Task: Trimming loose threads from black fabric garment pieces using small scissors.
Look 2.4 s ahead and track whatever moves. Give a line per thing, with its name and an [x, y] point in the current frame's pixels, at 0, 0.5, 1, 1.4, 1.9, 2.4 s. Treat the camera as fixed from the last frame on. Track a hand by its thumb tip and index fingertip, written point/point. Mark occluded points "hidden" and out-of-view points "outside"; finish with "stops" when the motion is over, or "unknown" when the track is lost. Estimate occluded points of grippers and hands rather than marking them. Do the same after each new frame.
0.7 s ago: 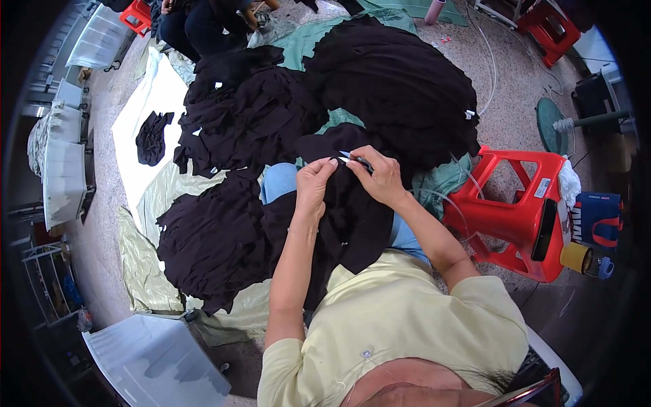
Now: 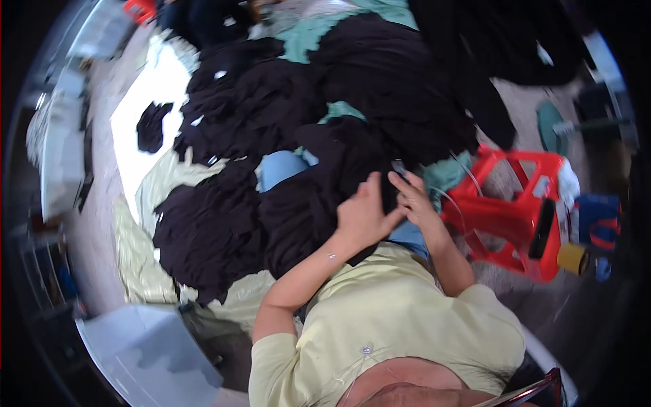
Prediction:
small thread scissors: [401, 171] [419, 145] [371, 137] [374, 134] [381, 143] [431, 171]
black fabric garment piece: [315, 209] [195, 231] [204, 247] [209, 257] [226, 246] hidden
left hand: [399, 205]/[376, 175] [99, 279]/[91, 269] unknown
right hand: [393, 175]/[399, 182] [409, 147]/[407, 151] [363, 147]/[367, 151] [364, 143]/[369, 146] [373, 151]/[377, 152] [421, 168]/[420, 173]

